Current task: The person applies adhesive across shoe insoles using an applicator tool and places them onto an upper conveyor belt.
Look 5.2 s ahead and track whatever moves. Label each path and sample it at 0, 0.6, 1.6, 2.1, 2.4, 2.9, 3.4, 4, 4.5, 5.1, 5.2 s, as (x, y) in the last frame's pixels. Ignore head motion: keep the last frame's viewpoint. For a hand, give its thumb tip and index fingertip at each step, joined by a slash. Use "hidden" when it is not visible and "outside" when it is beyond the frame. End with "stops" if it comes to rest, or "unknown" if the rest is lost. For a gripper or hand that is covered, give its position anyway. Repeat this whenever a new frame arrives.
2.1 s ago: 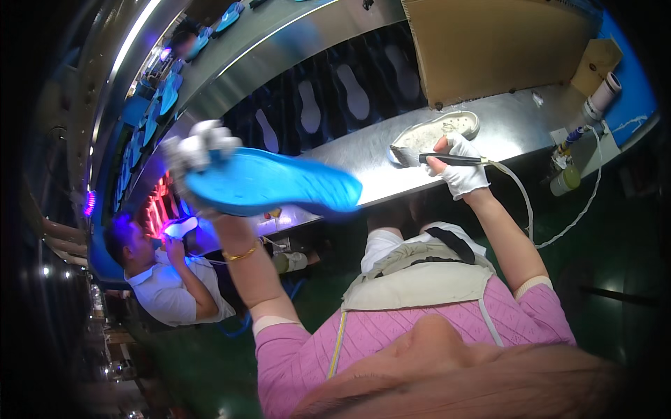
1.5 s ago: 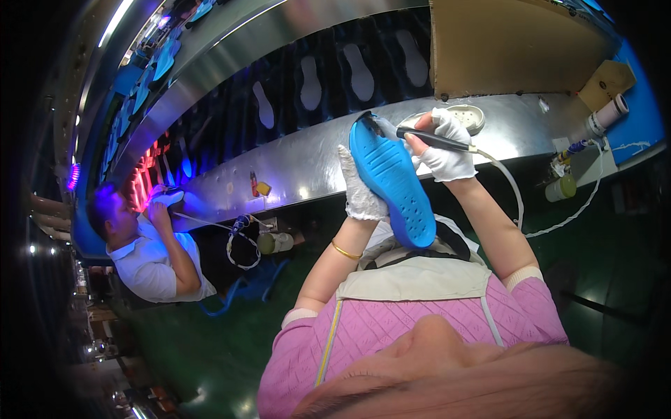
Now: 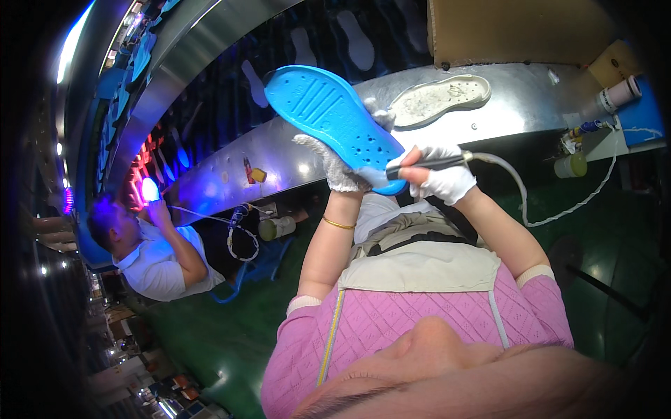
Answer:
black applicator brush with hose: (414, 167) (418, 159) (432, 122) (446, 120) (443, 119) (419, 148) (422, 167) (434, 140) (411, 169) (421, 170) (423, 176)
blue shoe insole: (338, 124) (332, 101) (381, 108) (320, 113) (379, 145) (385, 153) (361, 138) (373, 107) (350, 88) (349, 81) (349, 79)
left hand: (297, 139)/(350, 98) (288, 132)/(355, 82) (376, 69)/(387, 84) (283, 99)/(326, 84) (349, 140)/(382, 119) (343, 132)/(376, 117) (318, 123)/(354, 106) (325, 125)/(369, 101) (308, 123)/(348, 90) (302, 106)/(349, 77) (300, 103)/(347, 77)
right hand: (403, 175)/(403, 167) (410, 167)/(409, 160) (422, 140)/(420, 138) (431, 127)/(437, 115) (422, 119)/(430, 111) (401, 152)/(405, 141) (401, 175)/(402, 163) (414, 147)/(418, 139) (396, 173)/(398, 166) (404, 180)/(405, 173) (408, 183)/(409, 178)

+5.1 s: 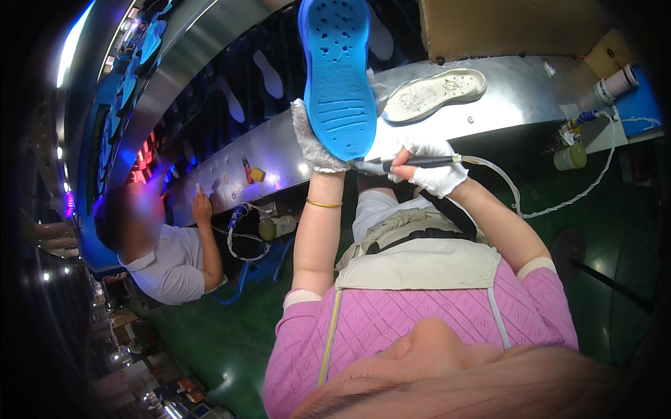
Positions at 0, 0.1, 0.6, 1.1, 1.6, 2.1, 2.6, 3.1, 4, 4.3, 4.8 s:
black applicator brush with hose: (413, 163) (415, 169) (405, 145) (442, 122) (425, 138) (412, 139) (431, 98) (435, 126) (436, 117) (447, 122) (459, 105)
blue shoe insole: (339, 78) (339, 75) (391, 97) (401, 108) (374, 93) (369, 104) (381, 116) (371, 107) (374, 113) (382, 122) (376, 114)
left hand: (294, 104)/(339, 74) (292, 101)/(337, 74) (351, 76)/(380, 86) (371, 84)/(391, 97) (333, 106)/(370, 93) (332, 115)/(369, 103) (342, 122)/(381, 112) (338, 118)/(367, 105) (328, 124)/(374, 109) (357, 143)/(383, 122) (368, 144)/(384, 121)
right hand: (397, 173)/(397, 167) (401, 176)/(401, 171) (401, 159)/(398, 152) (429, 144)/(427, 135) (395, 151)/(397, 141) (397, 145)/(396, 137) (415, 103)/(420, 92) (430, 131)/(426, 129) (416, 122)/(417, 115) (428, 123)/(428, 115) (440, 102)/(442, 94)

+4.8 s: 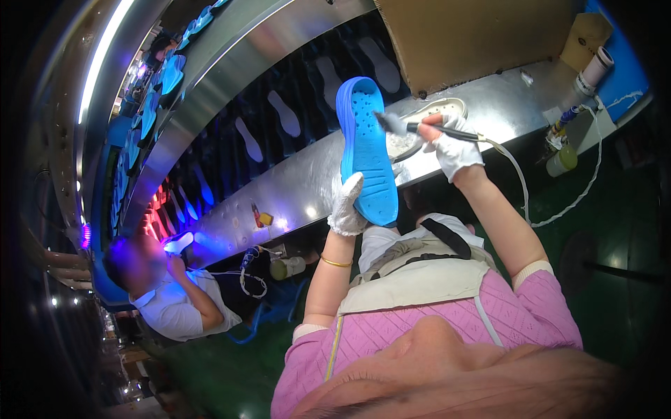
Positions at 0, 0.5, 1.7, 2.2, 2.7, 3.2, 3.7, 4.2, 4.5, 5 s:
black applicator brush with hose: (435, 130) (433, 138) (441, 146) (426, 159) (375, 174) (385, 198) (405, 207) (395, 193) (401, 183) (398, 172)
blue shoe insole: (366, 150) (342, 133) outside hidden hidden hidden hidden hidden hidden hidden
blue shoe insole: (173, 73) (173, 73) (161, 98) (342, 235) (375, 197) (356, 201) (364, 195) (303, 167) (288, 166) (327, 139)
left hand: (361, 176)/(375, 155) (353, 170)/(326, 129) (136, 133)/(136, 130) (273, 180)/(323, 168) (318, 180)/(354, 153) (303, 183)/(342, 162) (330, 195)/(374, 179) (277, 192)/(317, 139) (269, 196)/(303, 137) (292, 160)/(346, 122)
right hand: (418, 130)/(419, 123) (425, 141)/(423, 138) (427, 150)/(431, 142) (412, 162)/(418, 152) (365, 178)/(368, 168) (375, 211)/(372, 199) (396, 213)/(398, 206) (383, 209)/(380, 202) (387, 196)/(390, 187) (392, 189)/(393, 183)

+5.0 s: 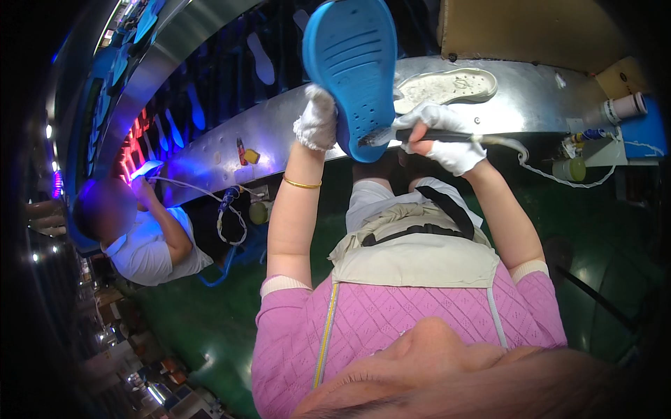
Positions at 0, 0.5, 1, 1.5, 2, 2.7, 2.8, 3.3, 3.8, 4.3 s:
black applicator brush with hose: (425, 135) (419, 129) (444, 106) (454, 118) (436, 143) (412, 172) (418, 156) (418, 158) (420, 139) (419, 153)
blue shoe insole: (353, 79) (378, 80) (355, 68) (380, 130) (388, 144) (352, 112) (357, 117) (366, 78) (339, 71) (347, 68)
left hand: (305, 98)/(373, 64) (376, 47)/(388, 64) (339, 37)/(362, 45) (353, 121)/(385, 104) (332, 121)/(375, 101) (303, 96)/(349, 79) (298, 93)/(351, 74) (333, 98)/(379, 80) (298, 105)/(343, 68) (298, 91)/(347, 64)
right hand: (413, 152)/(415, 146) (411, 143)/(410, 135) (433, 122)/(436, 114) (432, 116)/(443, 104) (413, 149)/(420, 140) (398, 168)/(399, 161) (400, 160)/(401, 154) (407, 152)/(408, 149) (401, 145)/(399, 138) (402, 165)/(402, 158)

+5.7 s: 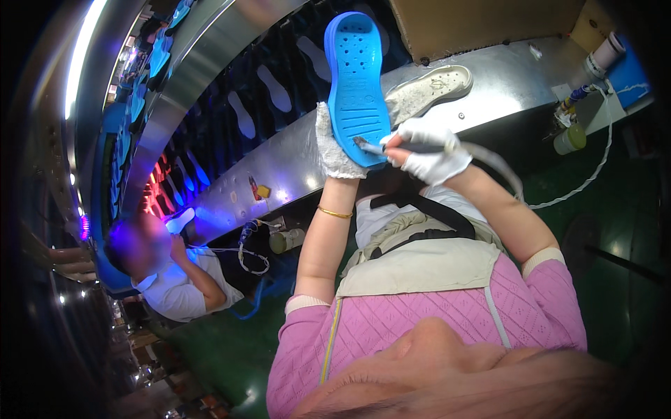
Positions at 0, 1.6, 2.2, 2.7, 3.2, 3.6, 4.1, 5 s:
black applicator brush with hose: (409, 150) (433, 102) (435, 126) (429, 135) (380, 132) (377, 144) (379, 179) (397, 159)
blue shoe insole: (358, 91) outside outside hidden hidden hidden hidden hidden
blue shoe insole: hidden (148, 65) (148, 65) (278, 218) (355, 178) (360, 173) (347, 170) (302, 135)
left hand: (318, 109)/(362, 92) outside (169, 82)/(156, 86) (184, 160)/(215, 185) (296, 164)/(335, 130) (308, 162)/(343, 129) (291, 156)/(340, 129) (274, 164)/(311, 109)
right hand: (389, 166)/(392, 155) (418, 108)/(424, 99) (417, 131)/(421, 121) (414, 142)/(419, 129) (363, 142)/(368, 130) (360, 152)/(362, 136) (371, 182)/(367, 173) (382, 174)/(379, 164)

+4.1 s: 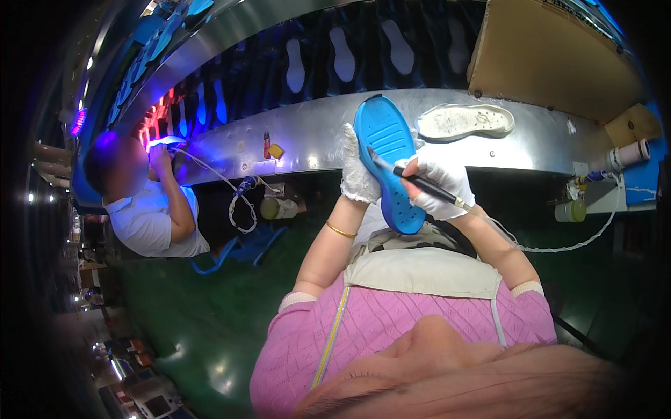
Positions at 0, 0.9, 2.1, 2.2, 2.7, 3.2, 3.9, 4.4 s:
black applicator brush with hose: (419, 182) (440, 170) (446, 152) (440, 159) (455, 129) (468, 144) (453, 133) (427, 163)
blue shoe insole: (389, 162) (358, 112) (413, 106) (410, 108) (407, 112) (362, 122) (407, 156) (382, 134)
left hand: (340, 128)/(390, 122) (316, 129)/(372, 92) (414, 82)/(422, 94) (419, 82)/(420, 96) (417, 84)/(416, 98) (334, 91)/(378, 91) (375, 130)/(411, 125) (344, 118)/(390, 108)
right hand: (409, 182)/(411, 173) (422, 178)/(423, 169) (434, 165)/(433, 160) (430, 167)/(429, 162) (444, 145)/(448, 141) (454, 146)/(462, 134) (441, 134)/(446, 126) (414, 167)/(419, 156)

